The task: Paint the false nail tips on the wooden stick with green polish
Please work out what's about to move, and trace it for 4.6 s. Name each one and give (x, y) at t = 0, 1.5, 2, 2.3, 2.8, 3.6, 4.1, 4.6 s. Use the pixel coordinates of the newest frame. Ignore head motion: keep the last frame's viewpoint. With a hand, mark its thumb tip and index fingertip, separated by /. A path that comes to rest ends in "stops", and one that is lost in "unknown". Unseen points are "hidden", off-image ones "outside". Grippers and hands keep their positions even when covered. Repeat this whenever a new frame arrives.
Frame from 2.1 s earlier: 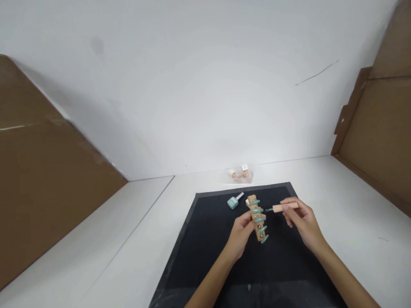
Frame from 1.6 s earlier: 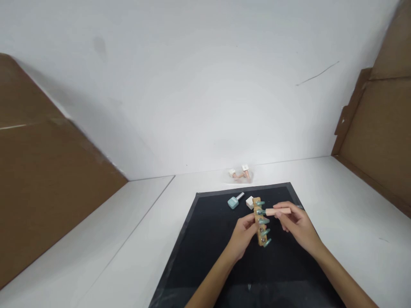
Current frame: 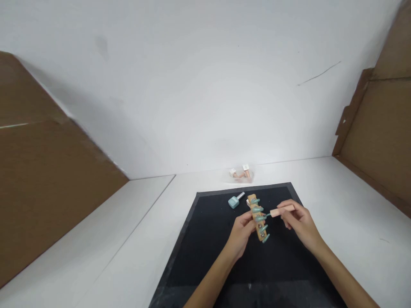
right hand: (279, 208)/(278, 209) (278, 214)/(275, 212) (278, 212)/(274, 212) (280, 208)/(279, 208) (276, 215)/(275, 217) (281, 207)/(281, 210) (277, 214)/(276, 217) (279, 213)/(277, 215)

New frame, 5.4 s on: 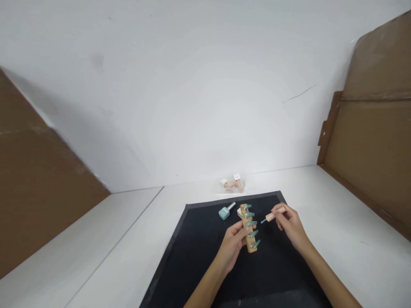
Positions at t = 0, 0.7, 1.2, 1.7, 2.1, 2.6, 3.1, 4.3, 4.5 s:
wooden stick with green false nail tips: (249, 228) (245, 230) (244, 233) (238, 236) (235, 236) (235, 231) (237, 227) stops
pink-handled nail polish brush: (274, 215) (276, 218) (280, 216) (278, 223) (272, 228) (269, 226) (272, 223) (264, 228) (261, 228)
left hand: (251, 225)/(253, 221) (249, 227)/(248, 223) (248, 229)/(247, 224) (241, 232)/(242, 226) (237, 232)/(240, 228) (238, 227)/(239, 223) (239, 222)/(241, 220) stops
right hand: (272, 210)/(273, 213) (274, 210)/(276, 219) (281, 214)/(278, 212) (276, 213)/(275, 216) (273, 214)/(274, 224) (267, 213)/(272, 223) (271, 211)/(275, 226) (267, 213)/(259, 224) (265, 212)/(257, 222)

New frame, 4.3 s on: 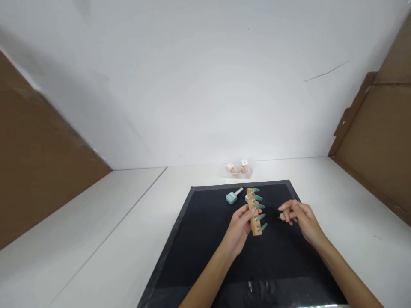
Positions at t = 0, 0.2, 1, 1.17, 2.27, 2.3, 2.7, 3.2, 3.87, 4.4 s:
pink-handled nail polish brush: (286, 216) (283, 215) (282, 215) (283, 215) (285, 204) (285, 204) (285, 203) (284, 207) (283, 211) (286, 213)
left hand: (257, 208)/(258, 205) (258, 208)/(258, 205) (255, 205)/(256, 203) (255, 205)/(256, 203) (258, 207)/(259, 205) (258, 207)/(259, 205) (259, 209)/(259, 206) (257, 208)/(258, 205) (261, 210)/(262, 202) (264, 216)/(260, 205)
right hand: (292, 200)/(279, 212) (289, 198)/(277, 209) (281, 202)/(284, 211) (283, 199)/(287, 211) (285, 204)/(288, 207) (285, 204)/(289, 207) (287, 204)/(289, 208) (290, 206)/(290, 212) (284, 212)/(283, 208) (286, 207)/(282, 208)

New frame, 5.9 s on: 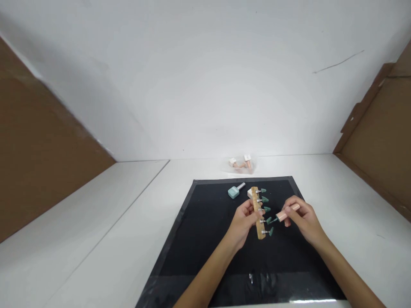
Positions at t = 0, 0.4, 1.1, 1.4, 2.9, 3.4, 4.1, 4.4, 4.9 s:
left hand: (267, 211)/(262, 205) (267, 211)/(262, 204) (262, 211)/(262, 203) (261, 212)/(263, 203) (263, 210)/(263, 204) (264, 208)/(264, 203) (264, 206)/(266, 205) (264, 208)/(267, 205) (266, 213)/(270, 210)

